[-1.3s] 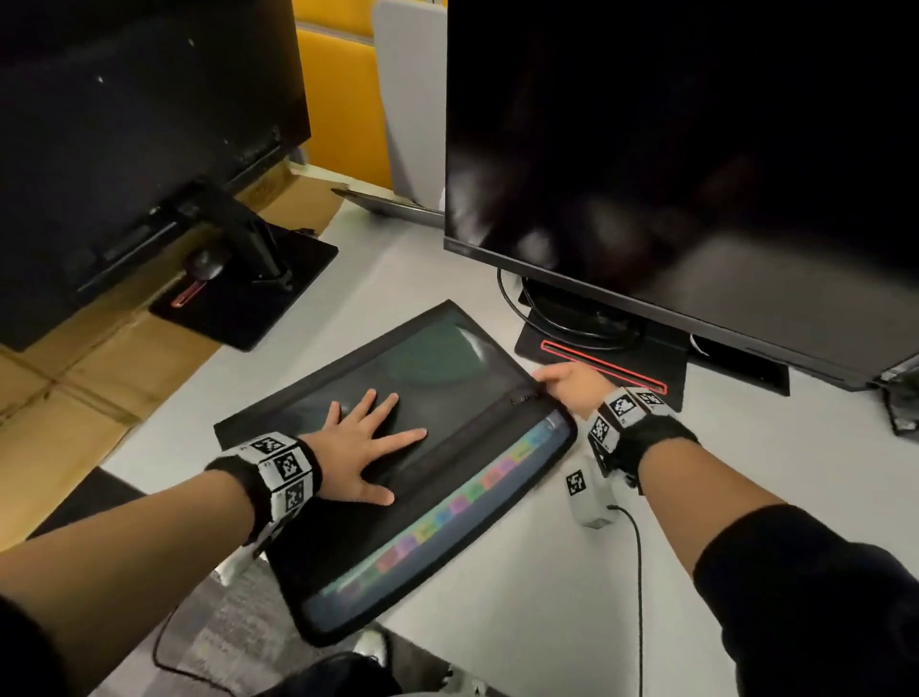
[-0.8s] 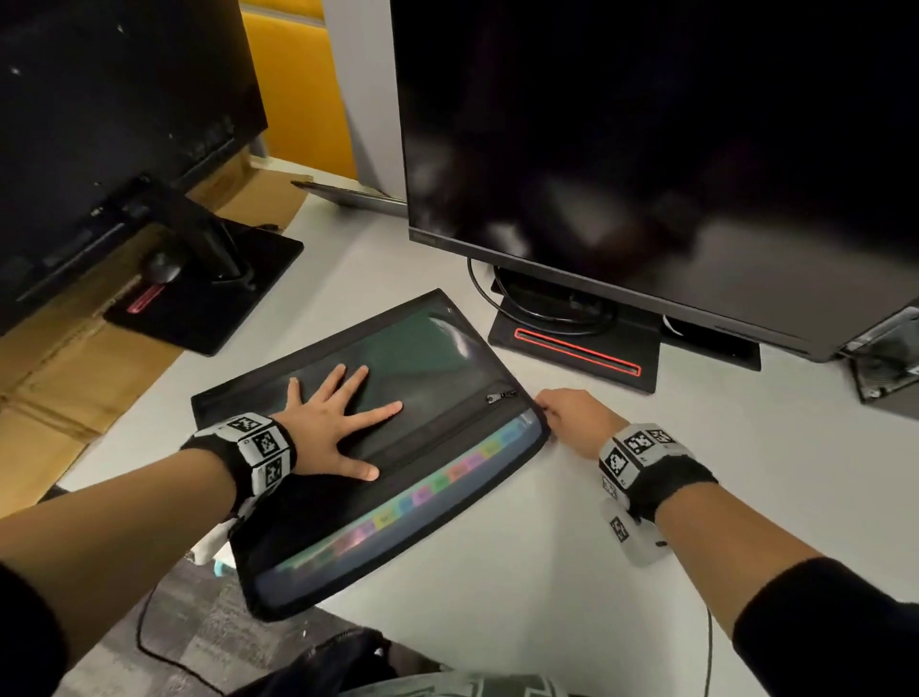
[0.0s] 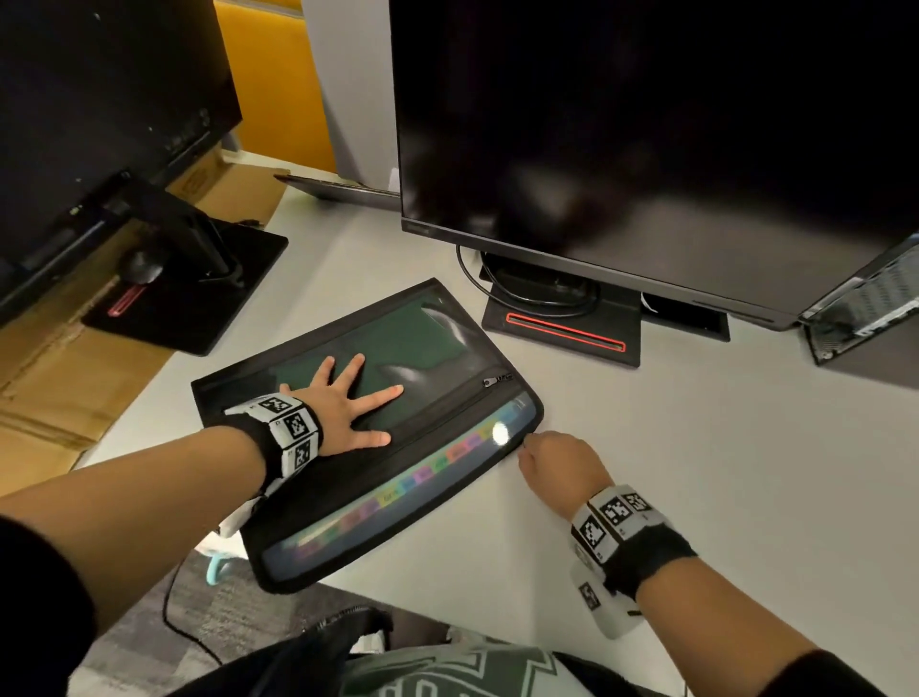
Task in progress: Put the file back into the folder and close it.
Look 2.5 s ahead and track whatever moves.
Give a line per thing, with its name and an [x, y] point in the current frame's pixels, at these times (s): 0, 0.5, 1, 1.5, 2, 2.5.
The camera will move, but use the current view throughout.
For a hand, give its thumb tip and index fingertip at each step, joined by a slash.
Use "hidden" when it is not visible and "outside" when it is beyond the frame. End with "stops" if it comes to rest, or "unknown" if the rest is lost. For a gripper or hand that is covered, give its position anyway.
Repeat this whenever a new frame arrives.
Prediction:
black zippered file folder: [373, 428] [382, 424] [375, 423] [408, 449] [401, 456] [400, 490]
left hand: [391, 439]/[400, 386] [369, 475]/[405, 398] [389, 476]/[410, 401] [360, 507]/[411, 418] [361, 508]/[409, 417] [385, 543]/[396, 446]
right hand: [526, 446]/[530, 456] [568, 429]/[568, 432] [420, 539]/[428, 549] [532, 550]/[538, 568] [417, 623]/[440, 622] [490, 610]/[505, 632]

